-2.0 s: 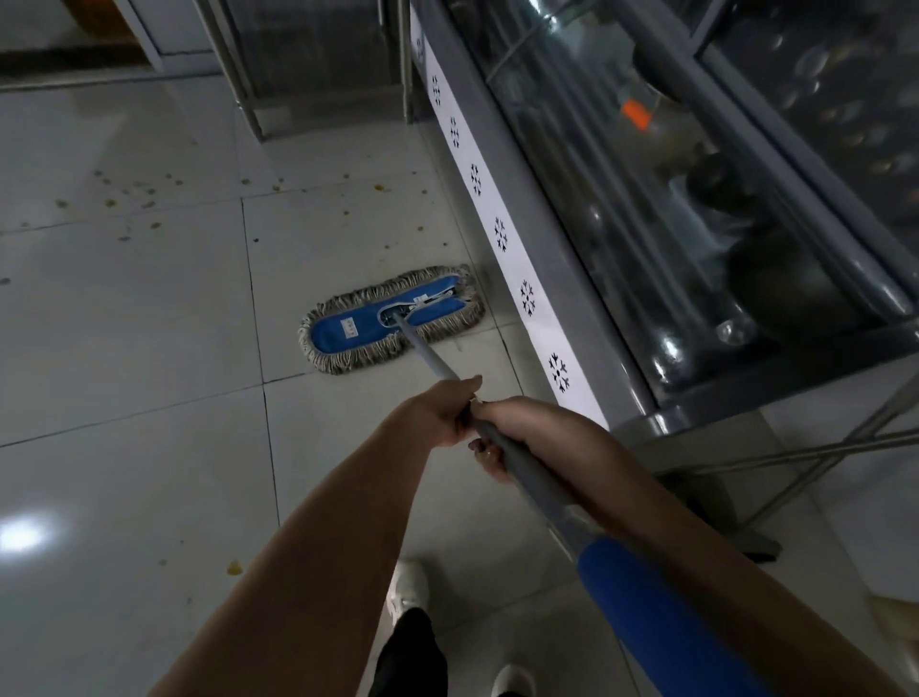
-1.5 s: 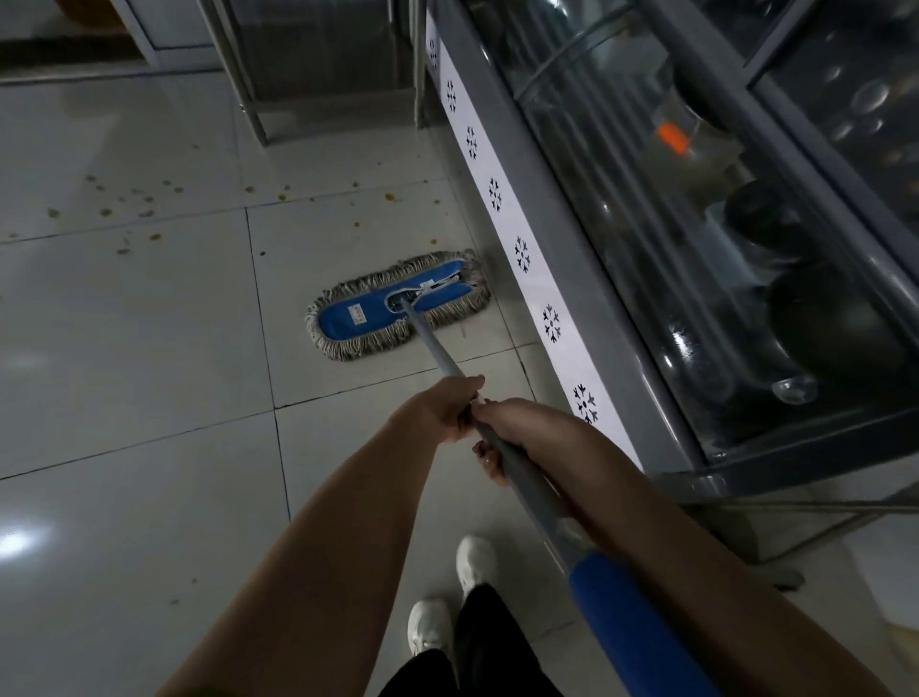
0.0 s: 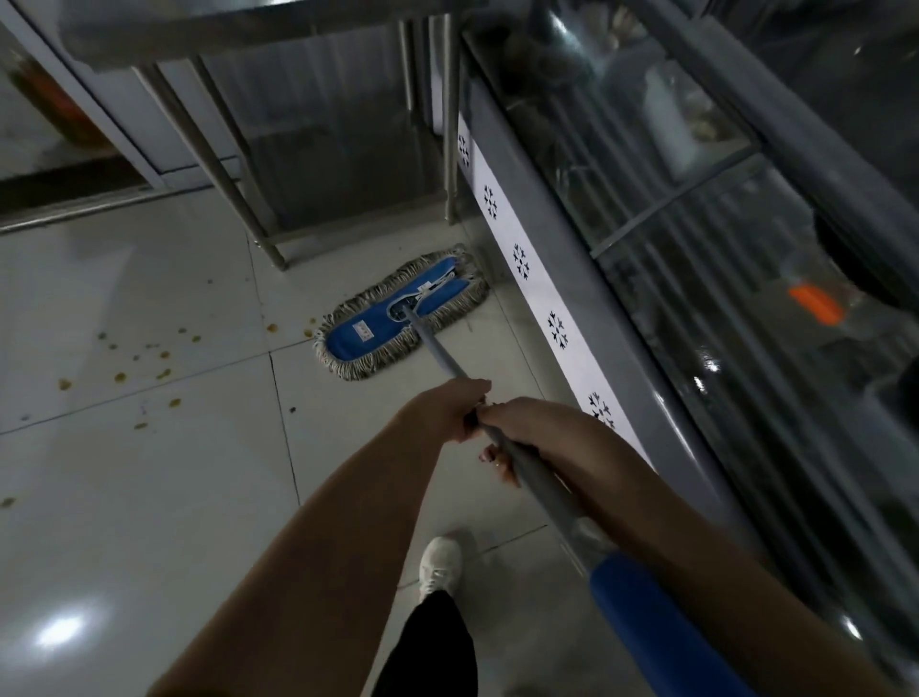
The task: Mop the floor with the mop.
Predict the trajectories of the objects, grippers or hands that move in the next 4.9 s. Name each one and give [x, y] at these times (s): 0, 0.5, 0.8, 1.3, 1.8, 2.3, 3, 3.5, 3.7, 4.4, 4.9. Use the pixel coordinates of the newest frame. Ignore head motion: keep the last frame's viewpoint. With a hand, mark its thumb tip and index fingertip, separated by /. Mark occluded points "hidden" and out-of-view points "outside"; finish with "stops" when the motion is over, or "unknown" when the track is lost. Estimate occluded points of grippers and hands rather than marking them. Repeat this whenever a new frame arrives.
blue flat mop with grey handle: [408, 312] [423, 311] [473, 411] [528, 553] [443, 431] [349, 213] [340, 234] [382, 399] [401, 460] [338, 354] [294, 227]
left hand: [494, 389]/[486, 401] [501, 412]/[497, 420] [563, 496]/[560, 510] [640, 633]/[644, 658] [570, 505]/[565, 518] [427, 303]/[420, 308] [425, 336]/[417, 338] [493, 498]/[500, 508] [524, 562]/[511, 545] [464, 447]/[457, 449] [391, 313]/[386, 322]
right hand: [475, 415]/[471, 451] [484, 440]/[492, 468] [557, 532]/[578, 583] outside [563, 552]/[571, 603] [398, 307]/[389, 337] [398, 334]/[380, 361] [475, 547]/[469, 581] [518, 651]/outside [435, 480]/[452, 524] [352, 327]/[361, 346]

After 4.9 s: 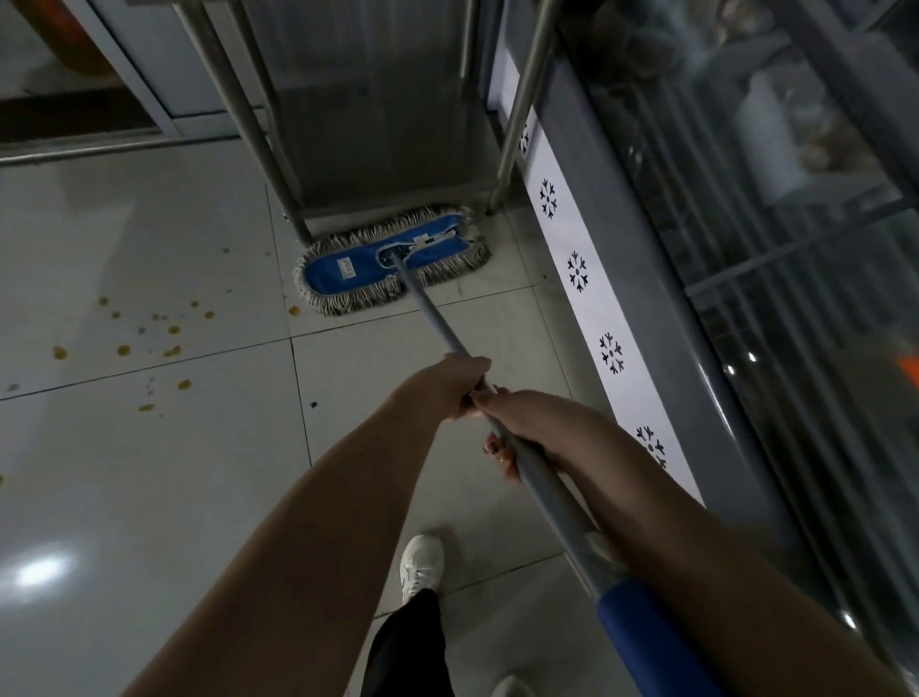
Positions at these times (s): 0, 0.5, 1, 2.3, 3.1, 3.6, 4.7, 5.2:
blue flat mop with grey handle: [395, 259] [419, 275] [557, 424] outside [531, 557] [365, 456] [158, 224] outside
left hand: [491, 365]/[481, 372] [517, 369]/[517, 381] [643, 467]/[657, 488] [796, 621]/[827, 645] [631, 525]/[638, 535] [495, 439]/[507, 449] [308, 243]/[321, 248] [129, 181]/[147, 190]
right hand: [470, 401]/[477, 423] [503, 421]/[518, 438] [674, 547]/[710, 577] outside [736, 674]/[807, 691] [548, 544]/[611, 553] [321, 268]/[365, 258] [103, 189]/[135, 178]

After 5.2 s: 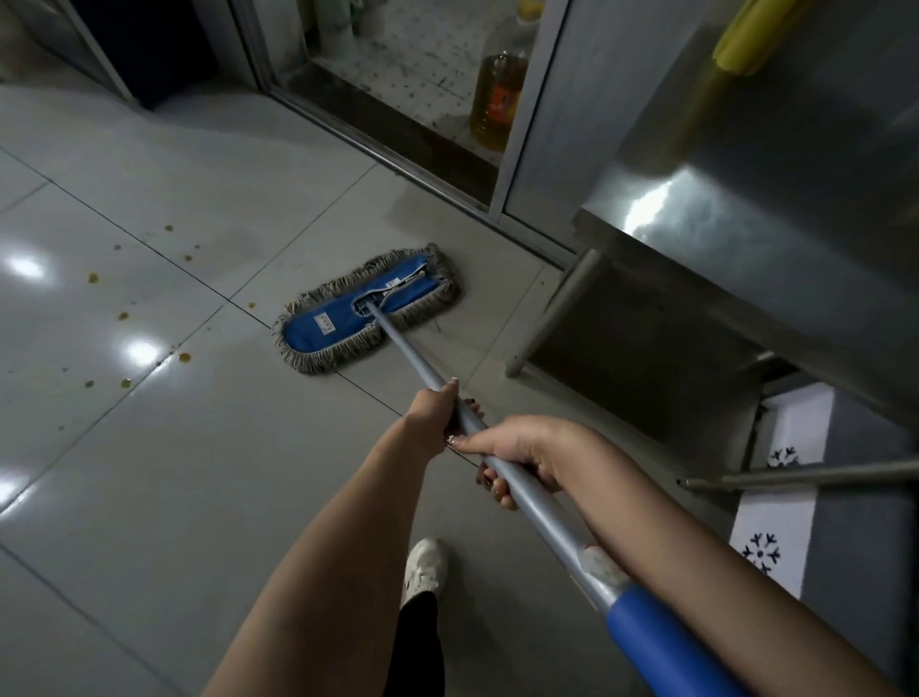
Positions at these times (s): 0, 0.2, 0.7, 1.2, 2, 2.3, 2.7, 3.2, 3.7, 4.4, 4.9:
blue flat mop with grey handle: [370, 305] [351, 263] [372, 271] [504, 414] [524, 479] [449, 417] [321, 320] [230, 229] [158, 107] [18, 8] [2, 6]
left hand: [459, 382]/[465, 400] [432, 335]/[438, 352] [455, 362]/[459, 377] [577, 445]/[598, 472] [625, 483]/[638, 504] [552, 434]/[566, 456] [442, 350]/[451, 370] [358, 268]/[363, 295] [293, 160]/[300, 171] [156, 67]/[168, 91] [135, 84]/[150, 114]
right hand: [446, 449]/[478, 473] [417, 383]/[445, 400] [450, 399]/[475, 436] [631, 528]/[675, 558] [714, 583]/[768, 619] [611, 517]/[657, 544] [461, 399]/[495, 412] [351, 291]/[384, 301] [287, 148]/[316, 154] [134, 39]/[157, 42] [114, 71]/[134, 69]

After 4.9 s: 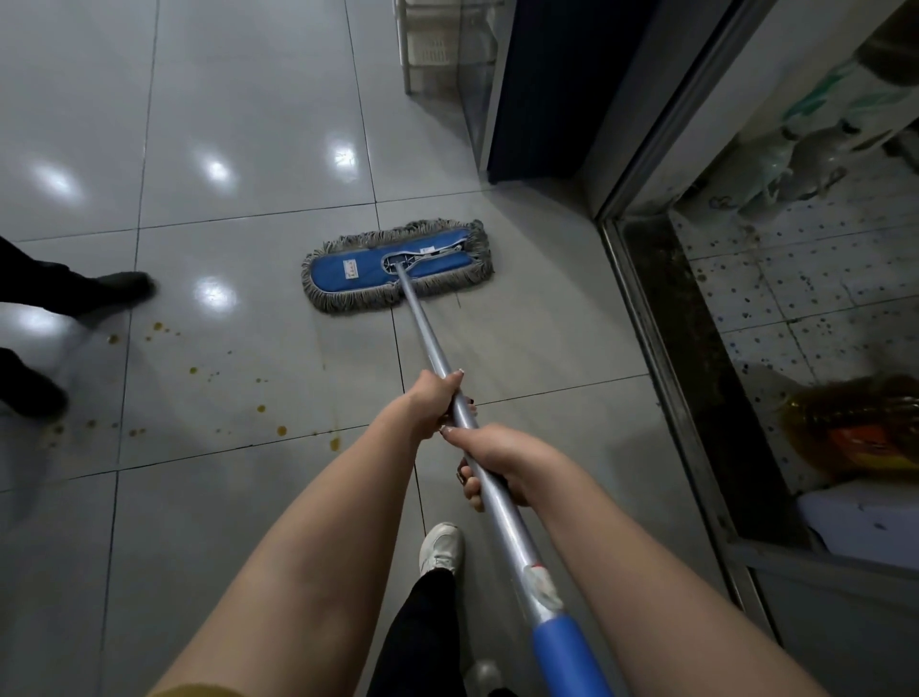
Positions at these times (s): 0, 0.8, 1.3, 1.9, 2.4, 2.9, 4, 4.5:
blue flat mop with grey handle: [399, 266] [429, 538] outside outside outside outside [250, 448] [263, 322]
left hand: [463, 371]/[454, 390] [530, 577]/[532, 613] outside outside outside outside [431, 456]/[434, 469] [422, 326]/[430, 336]
right hand: [440, 432]/[460, 456] outside outside outside outside outside [452, 584]/[491, 595] [460, 375]/[496, 374]

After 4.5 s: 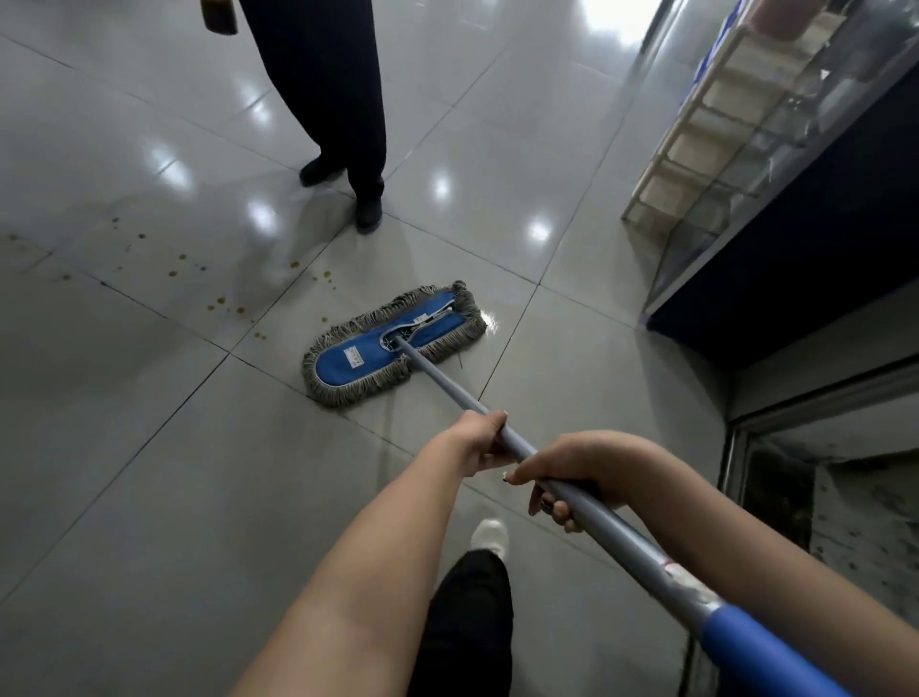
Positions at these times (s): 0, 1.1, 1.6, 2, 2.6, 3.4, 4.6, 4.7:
blue flat mop with grey handle: [398, 339] [621, 307] [611, 329] [491, 288] [371, 227] [210, 121] [115, 89] [133, 91]
left hand: [505, 417]/[506, 429] [664, 338]/[681, 345] [653, 345]/[667, 351] [552, 307]/[561, 317] [449, 255]/[461, 268] [304, 155]/[316, 169] [217, 132]/[226, 144] [238, 134]/[244, 141]
right hand: [507, 484]/[537, 507] [765, 366]/[814, 367] [748, 368]/[796, 376] [618, 323]/[661, 330] [484, 256]/[521, 263] [307, 129]/[339, 137] [206, 105]/[235, 106] [229, 104]/[256, 103]

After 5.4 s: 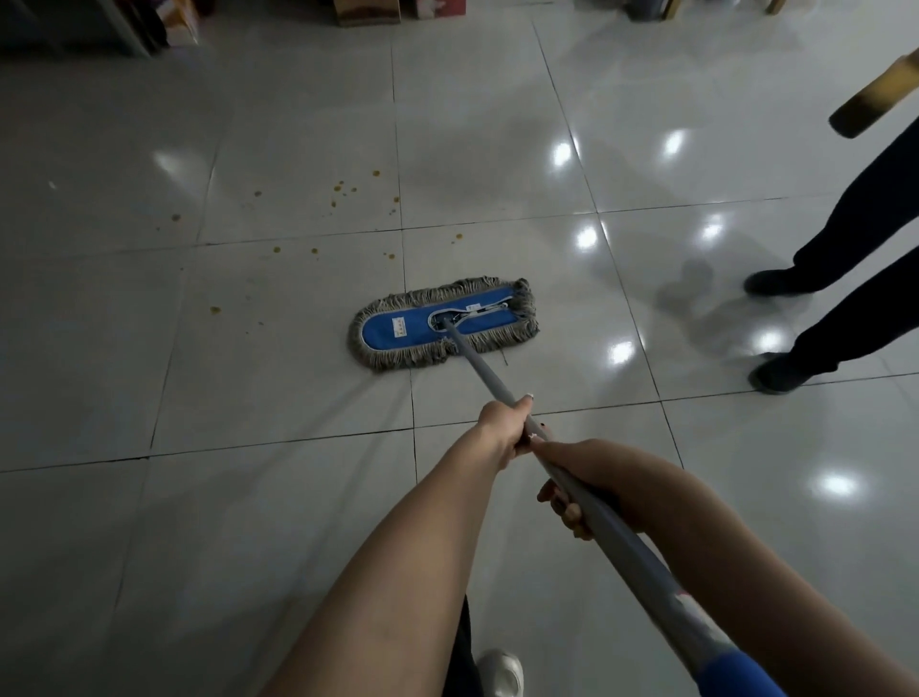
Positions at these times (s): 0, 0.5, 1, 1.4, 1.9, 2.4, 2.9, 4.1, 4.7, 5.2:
blue flat mop with grey handle: [447, 322] [398, 180] [402, 97] [404, 42] outside outside [391, 2] outside outside [444, 33]
left hand: [529, 396]/[529, 415] [474, 251]/[474, 267] [466, 162]/[467, 175] [457, 110]/[459, 125] [420, 51]/[422, 59] [409, 42]/[410, 54] [455, 73]/[455, 85] [423, 45]/[423, 54] [441, 31]/[444, 42] [516, 83]/[522, 87]
right hand: [524, 441]/[543, 500] [456, 254]/[462, 289] [457, 153]/[463, 174] [449, 90]/[458, 112] [407, 28]/[414, 42] [393, 19]/[402, 20] [444, 44]/[461, 44] [417, 26]/[428, 19] outside [563, 31]/[577, 22]

